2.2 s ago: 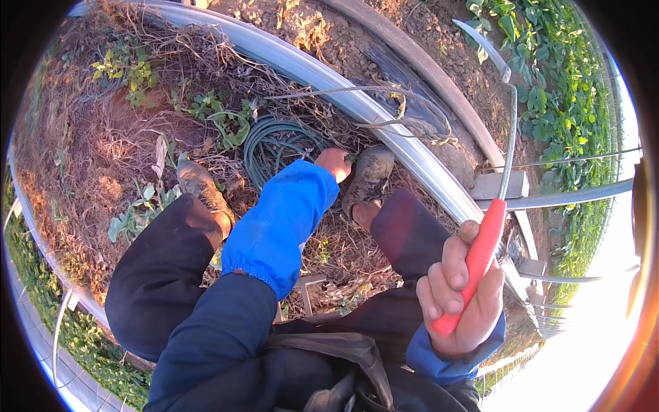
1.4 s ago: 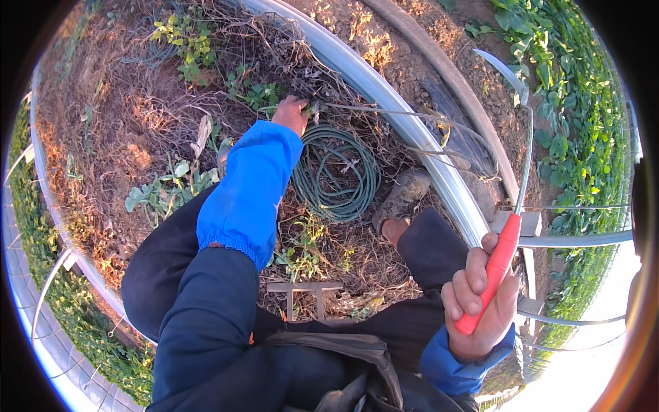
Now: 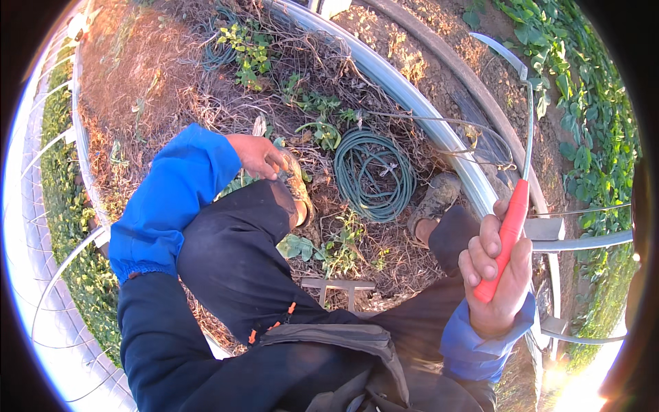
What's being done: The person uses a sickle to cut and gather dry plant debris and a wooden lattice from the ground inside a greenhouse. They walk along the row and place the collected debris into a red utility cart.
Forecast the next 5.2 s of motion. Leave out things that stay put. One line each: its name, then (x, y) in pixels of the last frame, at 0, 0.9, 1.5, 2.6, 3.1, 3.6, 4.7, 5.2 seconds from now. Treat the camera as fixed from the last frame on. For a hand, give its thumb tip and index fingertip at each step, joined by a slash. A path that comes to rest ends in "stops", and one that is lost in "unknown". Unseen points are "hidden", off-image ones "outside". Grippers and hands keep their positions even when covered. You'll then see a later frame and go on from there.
sickle with red handle: (524, 181) (479, 125) (458, 113) (451, 154) (452, 154) (450, 156) (454, 159) (442, 152)
wilted broad-leaf weed: (324, 134) (324, 134) (324, 134) (325, 137) (331, 215) stops
left hand: (274, 175)/(283, 171) (276, 104)/(272, 105) (268, 101)/(268, 101) (325, 143)/(329, 129) (341, 192)/(343, 188) (319, 129)/(318, 133) (337, 135)/(336, 141) (328, 133)/(327, 138)
right hand: (537, 235)/(500, 202) (491, 155)/(471, 149) (471, 139)/(450, 142) (459, 183)/(437, 183) (458, 186)/(439, 186) (455, 183)/(436, 188) (459, 190)/(441, 191) (449, 183)/(433, 185)

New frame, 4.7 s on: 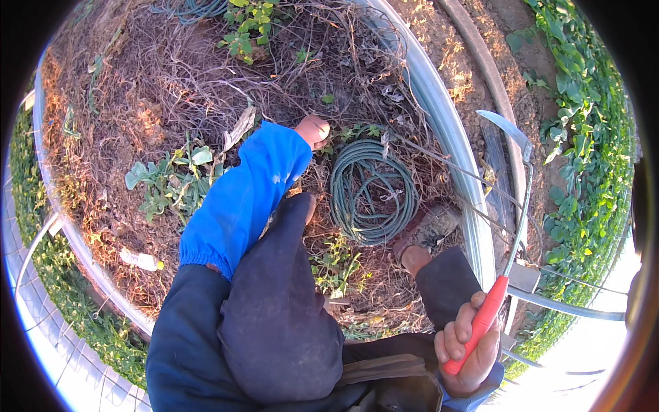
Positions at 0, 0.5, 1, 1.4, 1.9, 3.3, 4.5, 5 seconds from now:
sickle with red handle: (505, 276) (501, 272) (499, 278) (497, 274) (505, 269) (498, 276) (506, 253) (484, 246)
left hand: (326, 127)/(324, 134) (318, 126)/(315, 130) (288, 142)/(281, 155) (232, 153)/(220, 143) (354, 143)/(347, 135) (360, 123)/(358, 118) (294, 59)/(280, 65) (263, 57)/(257, 55)
right hand: (502, 324)/(477, 298) (502, 331)/(474, 295) (497, 322)/(471, 300) (496, 323)/(470, 297) (510, 325)/(477, 291) (503, 330)/(468, 296) (514, 316)/(473, 281) (461, 302)/(454, 277)

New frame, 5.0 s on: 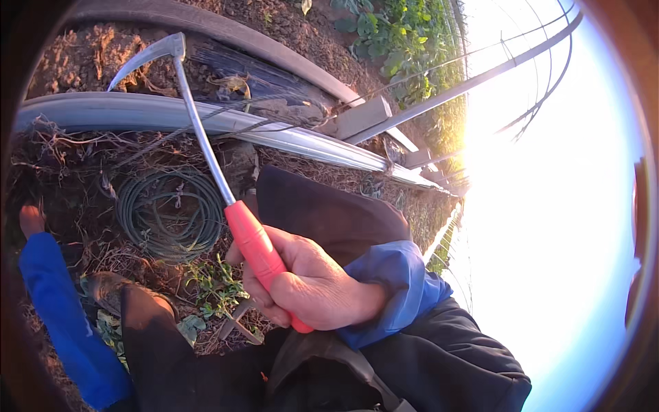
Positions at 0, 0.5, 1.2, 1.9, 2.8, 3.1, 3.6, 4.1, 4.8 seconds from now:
sickle with red handle: (231, 202) (231, 211) (235, 207) (234, 205) (250, 206) (244, 207) (218, 227) (199, 211) (192, 206)
left hand: (39, 200)/(36, 202) (39, 179)/(36, 181) (43, 167)/(40, 169) (43, 163)/(41, 165) (54, 177)/(53, 176) (57, 179)/(56, 183) unknown
right hand: (257, 284)/(233, 261) (273, 303)/(246, 276) (275, 294)/(247, 269) (266, 289)/(238, 260) (289, 253)/(259, 240) (283, 246)/(254, 242) (261, 270)/(229, 260) (253, 273)/(227, 243) (230, 249)/(207, 244)

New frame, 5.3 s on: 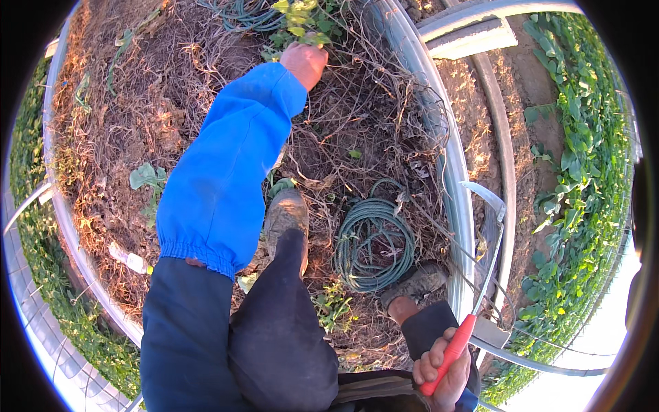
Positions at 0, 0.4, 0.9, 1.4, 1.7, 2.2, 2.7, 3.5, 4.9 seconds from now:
sickle with red handle: (473, 315) (484, 311) (488, 299) (483, 295) (484, 304) (467, 314) (476, 294) (475, 284) (477, 276)
bushy yellow-green weed: (303, 23) (268, 45) hidden hidden hidden hidden hidden hidden hidden
left hand: (310, 59)/(314, 56) (294, 55)/(299, 43) (310, 54)/(317, 47) (315, 60)/(316, 56) (261, 79)/(257, 76) (308, 74)/(313, 70) (295, 77)/(296, 61) (313, 78)/(310, 74) (310, 76)/(308, 77)
right hand: (468, 353)/(451, 331) (474, 347)/(463, 327) (488, 331)/(467, 316) (487, 340)/(460, 316) (480, 342)/(460, 322) (465, 354)/(446, 331) (477, 335)/(454, 313) (475, 320)/(454, 303) (479, 311)/(459, 298)

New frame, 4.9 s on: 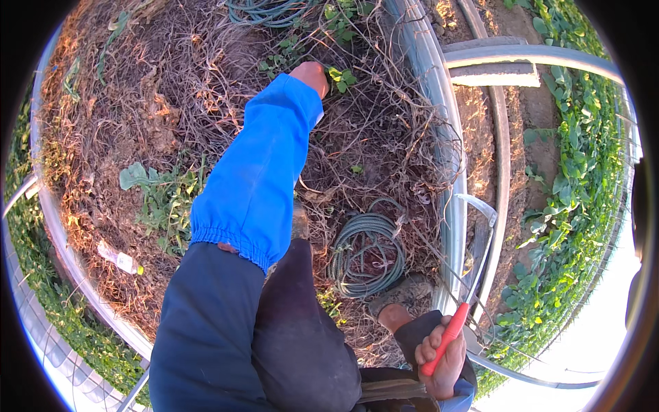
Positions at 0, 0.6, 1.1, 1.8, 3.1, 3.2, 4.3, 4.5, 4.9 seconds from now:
small green leafy weed: (340, 78) (346, 78) (333, 70) (321, 68) hidden hidden hidden hidden hidden
left hand: (320, 80)/(317, 81) (322, 86)/(323, 83) (314, 89)/(310, 86) (324, 72)/(320, 69) (280, 76)/(272, 71) (280, 72)/(270, 69) (312, 82)/(301, 60) (305, 70)/(289, 47) (307, 43)/(297, 31)
right hand: (465, 334)/(447, 320) (466, 332)/(448, 317) (465, 328)/(447, 314) (456, 329)/(444, 318) (456, 326)/(443, 317) (455, 326)/(443, 317) (460, 335)/(443, 317) (464, 332)/(445, 314) (461, 319)/(447, 314)

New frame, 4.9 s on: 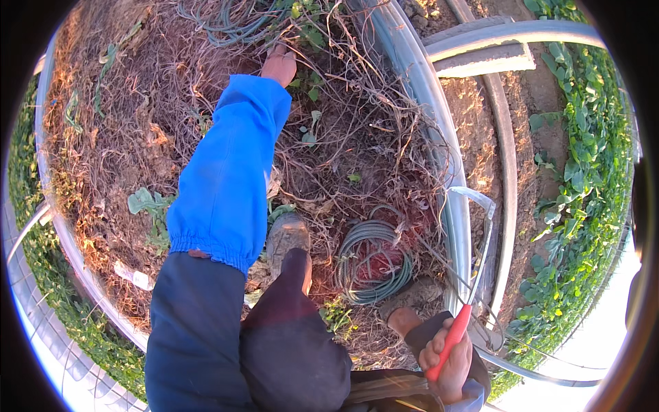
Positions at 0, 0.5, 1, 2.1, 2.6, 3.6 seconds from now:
left hand: (294, 54)/(283, 43) (284, 78)/(279, 51) (287, 83)/(290, 78) (290, 126)/(292, 116) (312, 82)/(306, 70) (295, 51)/(299, 51)
right hand: (462, 329)/(450, 323) (471, 337)/(454, 323) (472, 318)/(452, 333) (462, 349)/(452, 322) (459, 349)/(450, 323) (465, 348)/(454, 321)

